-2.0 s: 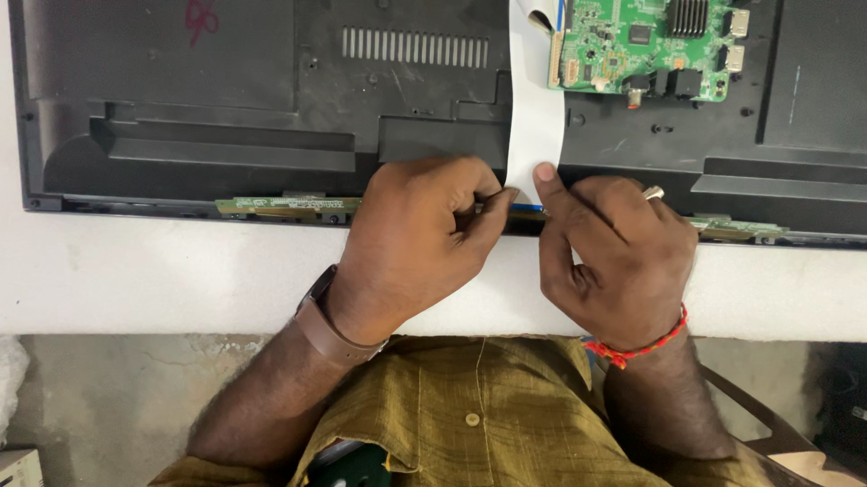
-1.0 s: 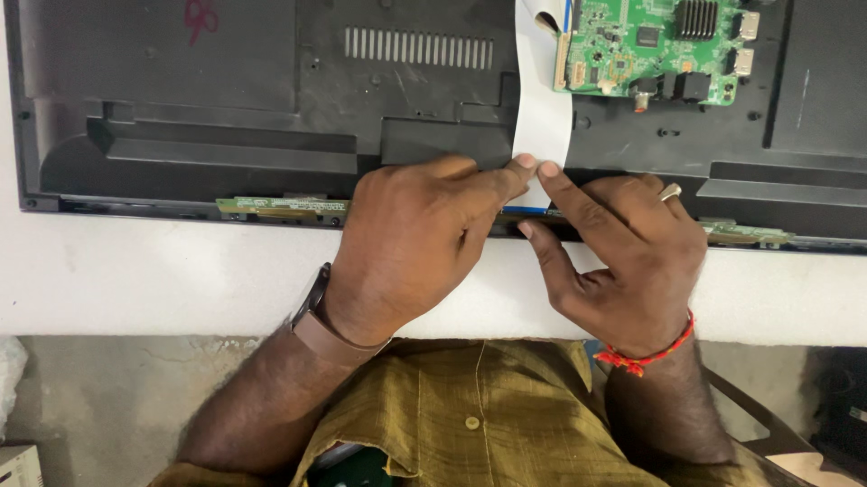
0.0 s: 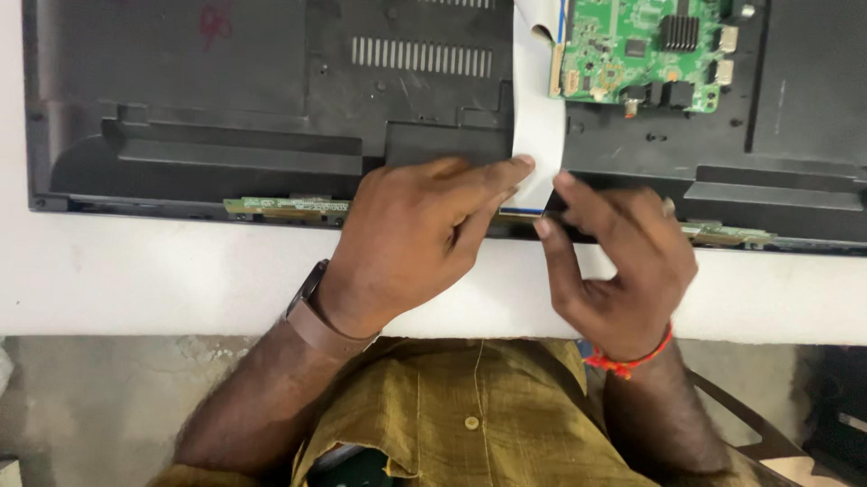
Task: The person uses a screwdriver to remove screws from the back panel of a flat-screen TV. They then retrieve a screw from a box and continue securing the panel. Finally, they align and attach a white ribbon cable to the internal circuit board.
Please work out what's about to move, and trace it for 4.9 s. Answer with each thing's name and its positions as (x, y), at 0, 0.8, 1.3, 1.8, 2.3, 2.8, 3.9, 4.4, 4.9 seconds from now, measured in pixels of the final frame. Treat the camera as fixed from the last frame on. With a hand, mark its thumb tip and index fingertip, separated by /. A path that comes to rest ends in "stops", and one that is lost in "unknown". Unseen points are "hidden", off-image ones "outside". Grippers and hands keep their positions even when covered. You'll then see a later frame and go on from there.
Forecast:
white ribbon cable: (539, 114) (543, 99) (540, 98) (539, 100) (539, 101) (535, 102) (517, 183) stops
left hand: (501, 195)/(526, 157) (483, 284)/(477, 222) (487, 290)/(478, 226) (488, 293)/(489, 230) (487, 293)/(488, 232) (484, 292)/(483, 232) (484, 283)/(484, 215) stops
right hand: (549, 222)/(565, 184) (537, 256)/(538, 210) (535, 220)/(543, 209) (534, 215)/(536, 214) (532, 222)/(542, 220) (575, 177)/(591, 133) (541, 175)/(500, 172) (535, 181)/(490, 187) (526, 184)/(486, 186)

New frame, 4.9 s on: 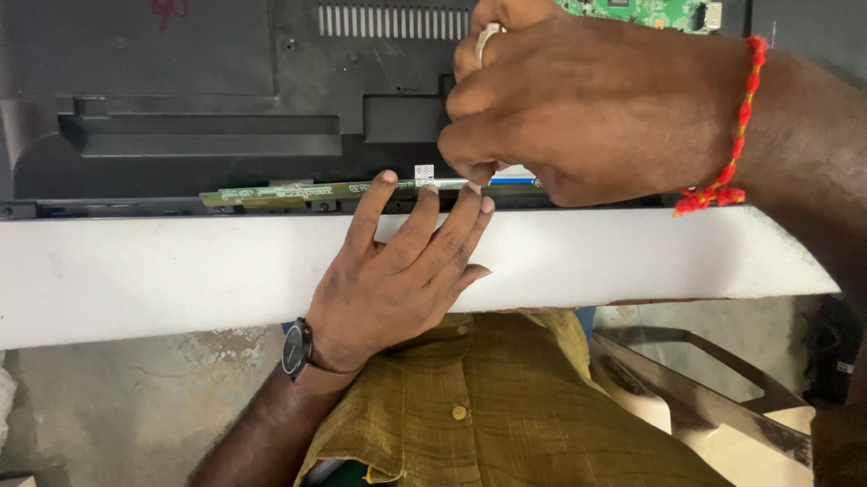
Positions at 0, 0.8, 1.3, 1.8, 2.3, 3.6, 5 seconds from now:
white ribbon cable: (515, 170) (519, 80) (510, 90) stops
left hand: (489, 270)/(482, 206) (480, 238)/(484, 199) (482, 193)/(478, 172) (487, 177)/(479, 179) (480, 178)/(475, 177) (480, 181)/(480, 169) (487, 178)/(484, 176)
right hand: (527, 164)/(485, 170) (565, 177)/(565, 169) (537, 178)/(546, 183) (532, 177)/(543, 185) (532, 169)/(534, 173) (536, 167)/(540, 168) (538, 175)/(545, 170)

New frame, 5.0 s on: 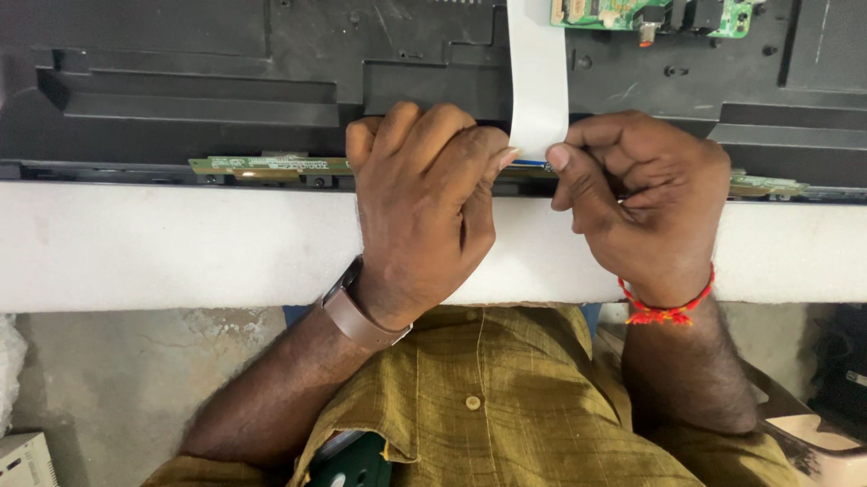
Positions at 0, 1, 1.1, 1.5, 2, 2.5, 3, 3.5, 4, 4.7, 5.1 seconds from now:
white ribbon cable: (538, 47) (538, 46) (536, 46) (535, 47) (538, 51) (531, 58) (527, 60) (532, 57) (543, 52) (553, 15) outside
left hand: (502, 153)/(499, 150) (493, 159)/(495, 156) (494, 158)/(496, 154) (501, 160)/(496, 158) (507, 135)/(521, 88) (492, 133)/(548, 116) (516, 159)/(533, 125) (518, 161)/(539, 118) (524, 158)/(547, 118) (498, 162)/(548, 101) (492, 166)/(546, 89)
right hand: (558, 153)/(566, 148) (558, 153)/(565, 152) (557, 155)/(562, 154) (555, 154)/(562, 158) (555, 152)/(561, 156) (548, 159)/(557, 163) (546, 162)/(558, 165) (528, 186)/(564, 186) (537, 180)/(569, 193) (527, 212)/(533, 160) (528, 200)/(568, 144)

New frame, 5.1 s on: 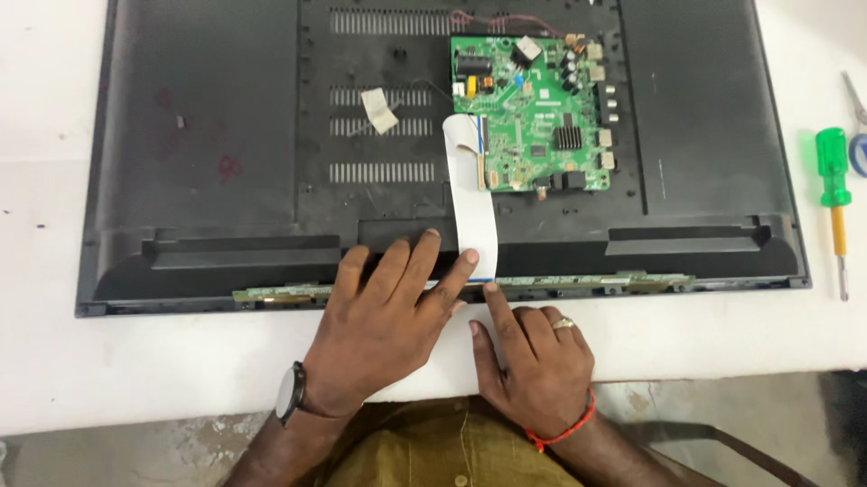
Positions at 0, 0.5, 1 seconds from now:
left hand: (449, 301)/(468, 255) (444, 299)/(461, 251) (437, 299)/(452, 247)
right hand: (480, 322)/(493, 282) (474, 333)/(475, 289) (479, 327)/(483, 286)

